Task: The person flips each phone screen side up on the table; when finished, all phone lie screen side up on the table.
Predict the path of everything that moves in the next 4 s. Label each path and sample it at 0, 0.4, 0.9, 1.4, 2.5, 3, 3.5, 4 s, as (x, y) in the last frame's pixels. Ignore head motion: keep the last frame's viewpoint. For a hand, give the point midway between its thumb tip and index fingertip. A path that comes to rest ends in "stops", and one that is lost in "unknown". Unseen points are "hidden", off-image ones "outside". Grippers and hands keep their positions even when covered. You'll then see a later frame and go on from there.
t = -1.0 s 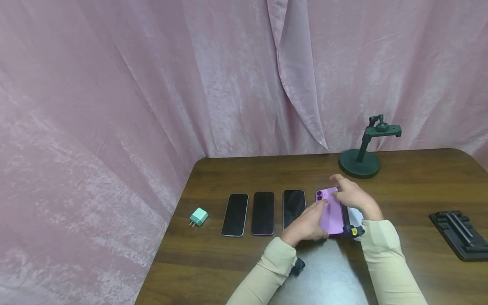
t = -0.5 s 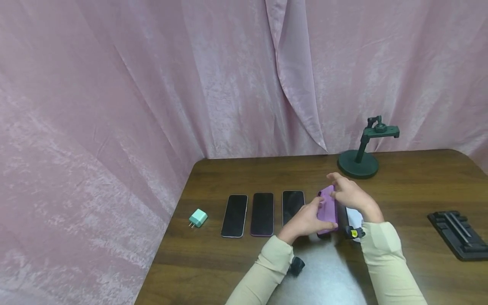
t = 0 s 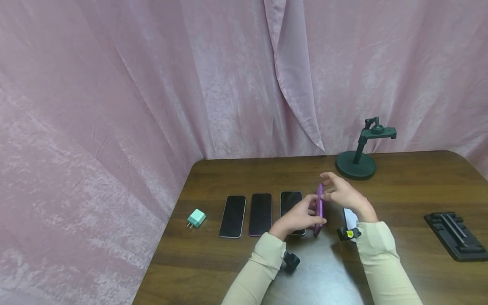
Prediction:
left hand: (319, 209) (316, 208) (312, 209) (312, 209) (309, 204) (312, 206) (317, 199) (333, 189)
right hand: (317, 187) (312, 191) (310, 194) (311, 197) (315, 200) (317, 204) (320, 190) (337, 183)

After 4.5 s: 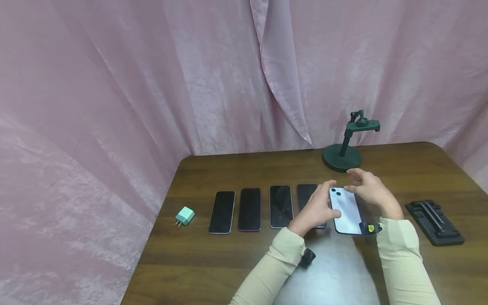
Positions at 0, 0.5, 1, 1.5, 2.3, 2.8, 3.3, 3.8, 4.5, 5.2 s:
white smartphone: (346, 211) (346, 211) (347, 211) (347, 210) (344, 207) (346, 209) (347, 206) (344, 204) (337, 203) (340, 205)
left hand: (335, 197) (342, 211) (341, 216) (340, 215) (340, 225) (339, 221) (344, 215) (343, 203) (336, 200) (335, 205)
right hand: (342, 180) (345, 188) (342, 189) (339, 189) (338, 189) (341, 187) (347, 179) (345, 178) (334, 183) (333, 188)

